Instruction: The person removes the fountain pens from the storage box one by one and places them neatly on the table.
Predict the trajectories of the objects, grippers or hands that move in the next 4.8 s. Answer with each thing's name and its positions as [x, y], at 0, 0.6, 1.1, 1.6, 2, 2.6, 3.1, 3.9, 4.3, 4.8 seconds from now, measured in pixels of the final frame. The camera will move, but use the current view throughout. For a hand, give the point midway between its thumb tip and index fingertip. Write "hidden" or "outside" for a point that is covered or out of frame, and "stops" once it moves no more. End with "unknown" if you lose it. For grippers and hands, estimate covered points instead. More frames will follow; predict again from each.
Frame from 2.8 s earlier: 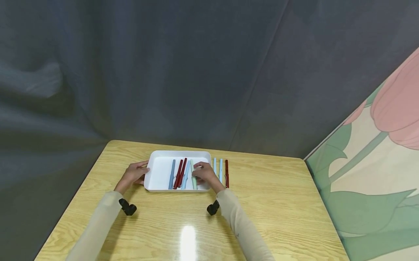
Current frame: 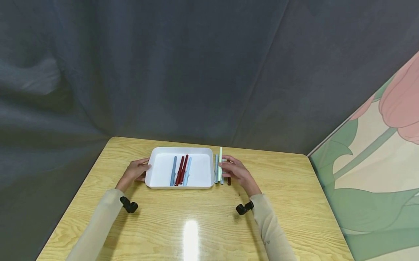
light green fountain pen: [220, 165] [229, 164] [234, 165] [235, 169] stops
right hand: [224, 161] [234, 161] [239, 162] [240, 166] [239, 169] [242, 166] [245, 163] [238, 161] [234, 160] [228, 159]

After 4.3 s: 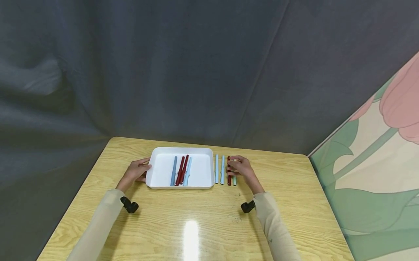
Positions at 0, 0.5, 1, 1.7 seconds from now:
right hand: [234, 160] [228, 159] [222, 159] [212, 158]

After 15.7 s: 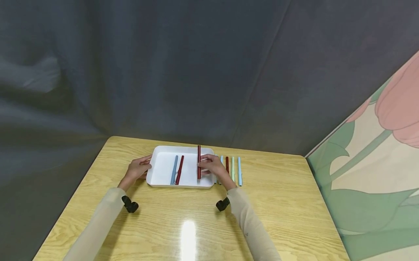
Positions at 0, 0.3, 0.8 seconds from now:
dark red fountain pen: [199, 162] [207, 159] [215, 159]
right hand: [203, 161] [211, 158] [219, 158]

